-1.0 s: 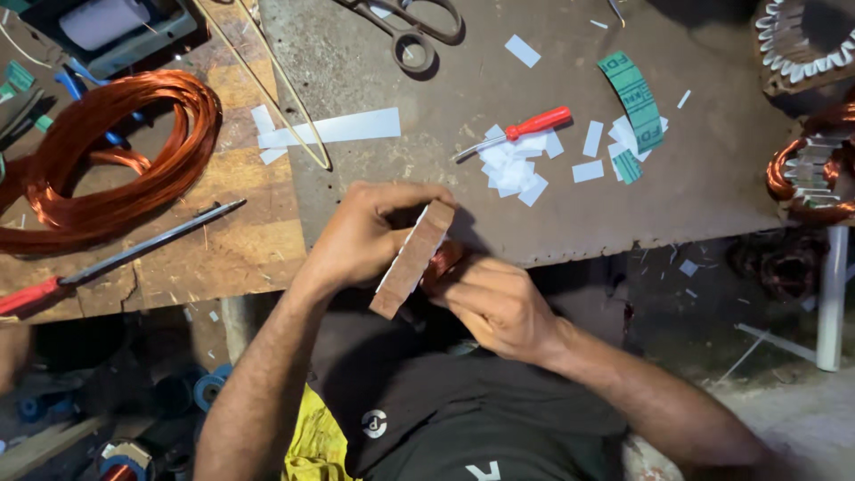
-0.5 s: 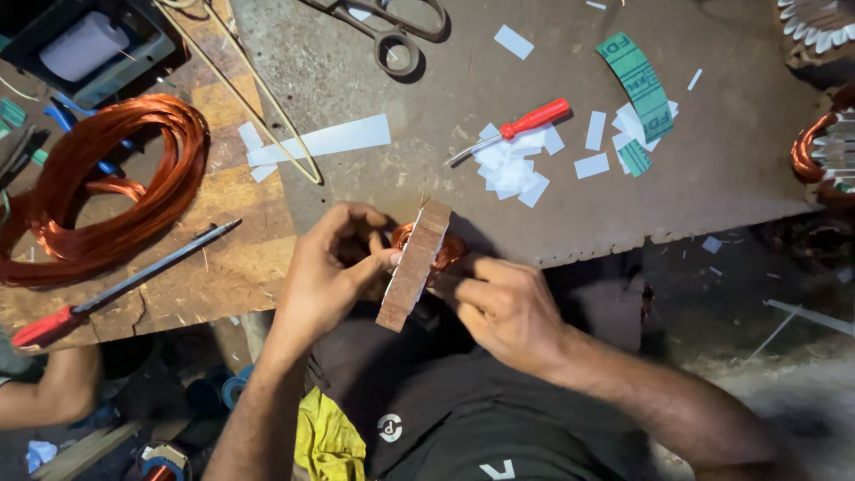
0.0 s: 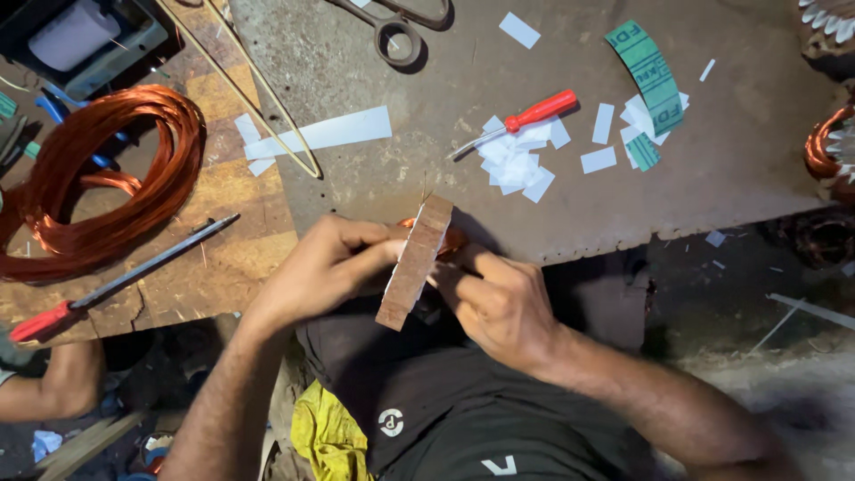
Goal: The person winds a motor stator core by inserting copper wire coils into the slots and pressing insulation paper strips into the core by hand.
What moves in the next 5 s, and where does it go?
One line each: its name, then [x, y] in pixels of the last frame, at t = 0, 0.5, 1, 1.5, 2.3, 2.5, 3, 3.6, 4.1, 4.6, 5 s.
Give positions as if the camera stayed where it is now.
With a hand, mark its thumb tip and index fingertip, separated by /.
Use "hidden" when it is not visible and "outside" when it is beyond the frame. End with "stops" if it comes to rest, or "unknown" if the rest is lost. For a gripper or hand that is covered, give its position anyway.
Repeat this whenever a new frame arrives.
left hand: [402, 250]/[415, 242] [402, 268]/[412, 249] [404, 264]/[412, 248] [398, 269]/[404, 252] [393, 266]/[392, 251] [388, 264]/[381, 251] [400, 264]/[396, 251] [403, 258]/[412, 217] [404, 257]/[420, 220] [407, 258]/[421, 213] [349, 272]/[325, 233]
right hand: [455, 285]/[434, 268] [452, 291]/[441, 272] [449, 291]/[448, 281] [438, 286]/[447, 272] [438, 289]/[438, 269] [435, 292]/[440, 259] [432, 293]/[445, 273] [438, 295]/[438, 282] [461, 288]/[432, 282] [515, 249]/[513, 231] [501, 297]/[506, 278]

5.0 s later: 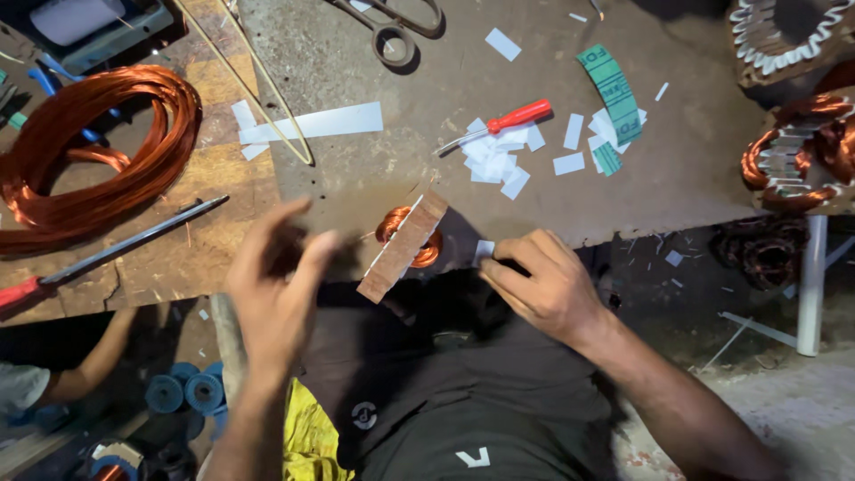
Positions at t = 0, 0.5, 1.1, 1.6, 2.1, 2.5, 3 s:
small white insulation paper strip: [485, 250] [463, 323] [439, 285] hidden hidden hidden hidden
left hand: [342, 254]/[321, 217] [451, 331]/[452, 311] [346, 318]/[347, 312] [323, 248]/[324, 239] [396, 243]/[389, 210] [403, 243]/[392, 206] [384, 238]/[392, 208]
right hand: [483, 284]/[487, 264] [474, 327]/[471, 308] [458, 311]/[458, 304] [429, 275]/[430, 263] [448, 270]/[421, 258] [435, 280]/[431, 265] [447, 286]/[415, 263]

